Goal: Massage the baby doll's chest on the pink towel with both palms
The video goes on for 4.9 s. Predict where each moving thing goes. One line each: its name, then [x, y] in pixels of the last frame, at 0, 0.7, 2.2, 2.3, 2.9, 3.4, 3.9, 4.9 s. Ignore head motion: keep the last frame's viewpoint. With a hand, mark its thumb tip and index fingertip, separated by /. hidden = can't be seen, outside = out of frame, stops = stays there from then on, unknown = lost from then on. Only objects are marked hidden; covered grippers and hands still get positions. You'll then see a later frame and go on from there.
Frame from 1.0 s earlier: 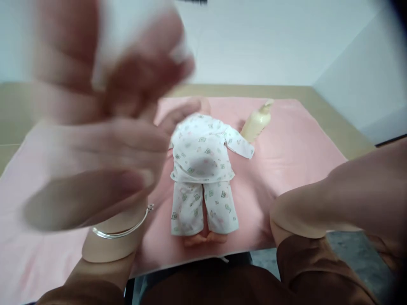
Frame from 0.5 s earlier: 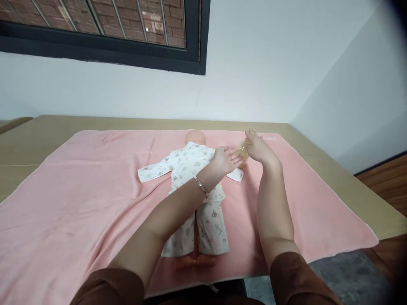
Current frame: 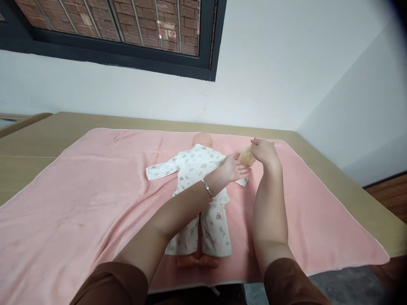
left hand: [239, 155]/[247, 160] [201, 150]/[214, 150] [209, 154]/[220, 148] [201, 147]/[218, 144] unknown
right hand: [256, 148]/[250, 142] [255, 147]/[255, 149] [192, 172]/[188, 141] [194, 167]/[194, 136] [171, 192]/[176, 149] [152, 223]/[166, 158] [197, 162]/[198, 130] [195, 164]/[193, 155]

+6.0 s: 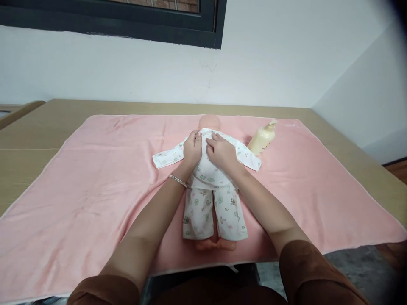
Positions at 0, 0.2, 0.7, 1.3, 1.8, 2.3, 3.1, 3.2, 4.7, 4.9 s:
left hand: [199, 133]/[202, 131] [203, 136]/[206, 134] [205, 140]/[207, 134] [207, 140]/[208, 137] [207, 140]/[209, 136] [207, 141]/[207, 135] [202, 140]/[203, 136] [202, 140]/[203, 136] [206, 140]/[208, 137] [205, 141]/[207, 140]
right hand: [209, 145]/[205, 141] [214, 140]/[212, 133] [215, 140]/[217, 135] [216, 141]/[214, 137] [216, 141]/[212, 135] [216, 141]/[211, 133] [217, 142]/[215, 136] [217, 142]/[214, 135] [216, 142]/[211, 134] [217, 142]/[214, 138]

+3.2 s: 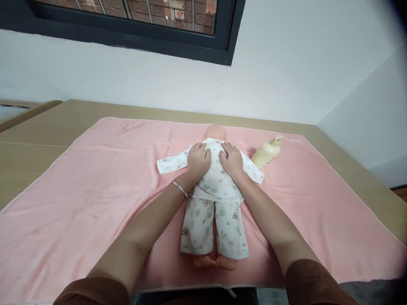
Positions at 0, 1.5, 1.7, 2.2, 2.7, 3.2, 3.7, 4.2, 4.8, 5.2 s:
right hand: [222, 152]/[219, 144] [221, 152]/[217, 144] [222, 152]/[219, 148] [221, 152]/[219, 146] [221, 152]/[217, 142] [221, 152]/[218, 144] [221, 152]/[217, 147] [221, 152]/[218, 143] [225, 149]/[224, 150] [212, 156]/[211, 146]

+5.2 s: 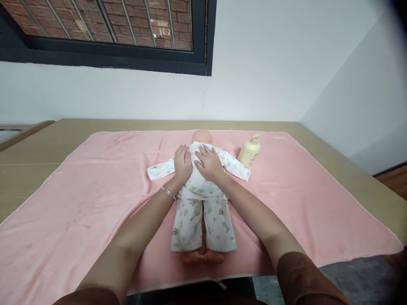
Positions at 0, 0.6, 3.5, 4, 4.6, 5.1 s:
baby doll in white patterned pajamas: [203, 189] [203, 189] [195, 193] stops
left hand: [188, 151]/[191, 147] [188, 152]/[192, 148] [209, 155]/[234, 151] [184, 146]/[213, 144] [199, 152]/[233, 148] [159, 124]/[175, 120]
right hand: [198, 159]/[197, 150] [199, 160]/[197, 151] [190, 188]/[183, 156] [165, 243]/[164, 182] [188, 195]/[192, 159] [190, 178]/[175, 163]

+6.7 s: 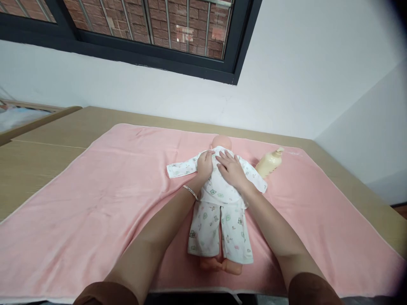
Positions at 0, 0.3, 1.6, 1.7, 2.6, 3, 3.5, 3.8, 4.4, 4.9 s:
left hand: [209, 151]/[216, 153] [209, 152]/[216, 154] [218, 156]/[217, 151] stops
right hand: [220, 165]/[216, 157] [219, 167]/[223, 156] [227, 159]/[226, 153] stops

